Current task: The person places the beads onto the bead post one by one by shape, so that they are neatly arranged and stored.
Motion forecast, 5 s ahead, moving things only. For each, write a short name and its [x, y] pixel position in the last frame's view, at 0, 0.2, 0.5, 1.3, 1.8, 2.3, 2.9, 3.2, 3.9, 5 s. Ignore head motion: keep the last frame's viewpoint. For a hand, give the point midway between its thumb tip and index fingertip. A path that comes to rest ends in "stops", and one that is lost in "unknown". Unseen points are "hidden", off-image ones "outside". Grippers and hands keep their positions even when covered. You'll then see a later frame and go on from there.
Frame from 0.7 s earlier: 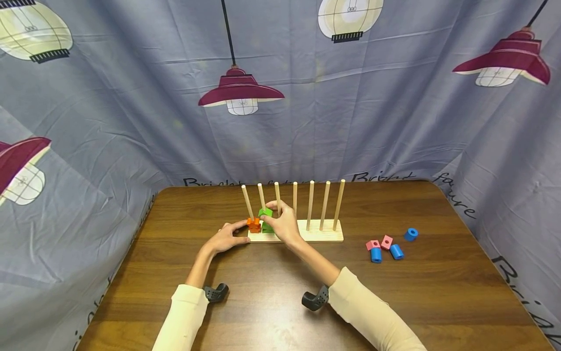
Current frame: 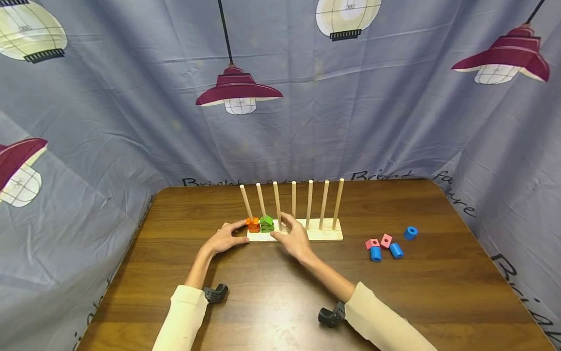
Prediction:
blue cylinder bead: [396, 251] [396, 251] [396, 251] [396, 250] [399, 250] [380, 227] [315, 198] [292, 184] [276, 178] [277, 203]
right hand: [281, 223] [294, 227] [337, 228] [404, 248] [406, 251] [385, 230] [319, 202] [294, 188] [278, 180] [280, 206]

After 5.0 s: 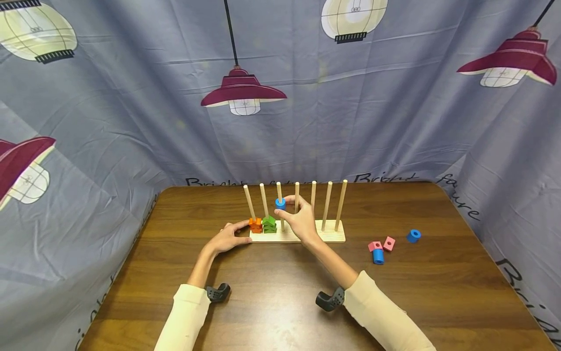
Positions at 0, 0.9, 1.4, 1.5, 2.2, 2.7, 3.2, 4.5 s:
blue cylinder bead: [280, 204] [282, 223] [282, 226] stops
blue cylinder bead: [378, 256] [378, 256] [378, 256] [378, 256] [377, 256] [377, 256] [379, 255] [315, 197]
right hand: [283, 207] [286, 226] [287, 227] [290, 227] [365, 244] [389, 256] [388, 258] [319, 200]

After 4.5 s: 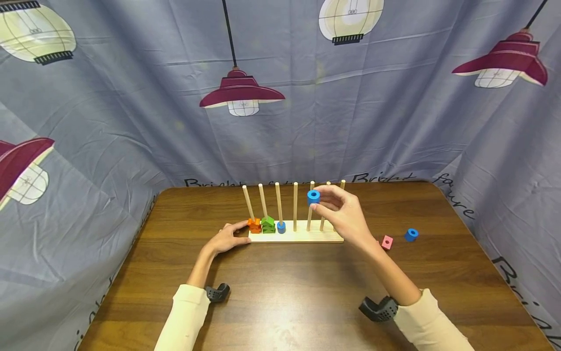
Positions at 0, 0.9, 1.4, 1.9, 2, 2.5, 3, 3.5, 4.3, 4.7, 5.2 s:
blue cylinder bead: [314, 197] [276, 178] [277, 183] [279, 207] [280, 211] [280, 221] stops
blue cylinder bead: [411, 235] [411, 235] [411, 235] [411, 235] [411, 235] [411, 235] [411, 235] [411, 235] [412, 234] [412, 233] [386, 208]
right hand: [318, 199] [280, 180] [281, 186] [283, 208] [283, 213] [285, 222] [301, 226] [364, 224] [420, 233] [418, 232] [391, 208]

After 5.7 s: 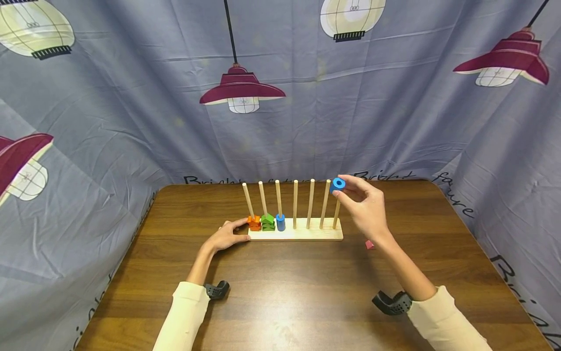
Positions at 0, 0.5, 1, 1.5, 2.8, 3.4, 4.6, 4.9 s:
blue cylinder bead: [338, 184] [289, 175] [279, 174] [278, 184] [280, 212] stops
right hand: [343, 185] [292, 175] [281, 175] [282, 186] [335, 230] [397, 238] [385, 236] [388, 233]

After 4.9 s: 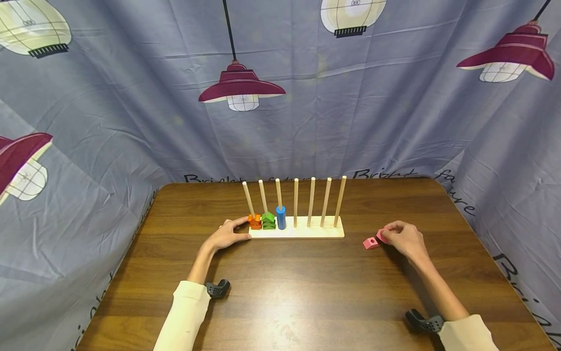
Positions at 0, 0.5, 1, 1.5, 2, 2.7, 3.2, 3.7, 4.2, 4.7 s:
pink trapezoid bead: [382, 235] [365, 206] [322, 178] [297, 175] [297, 182] [296, 213] [296, 223] stops
right hand: [389, 232] [372, 204] [328, 180] [304, 175] [305, 181] [302, 215] [304, 223] [319, 228] [380, 235] [376, 241]

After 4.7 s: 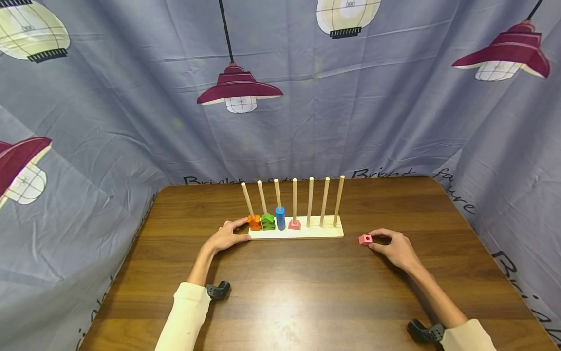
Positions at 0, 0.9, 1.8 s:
pink trapezoid bead: [366, 240] [319, 193] [294, 180]
right hand: [375, 240] [329, 195] [302, 179]

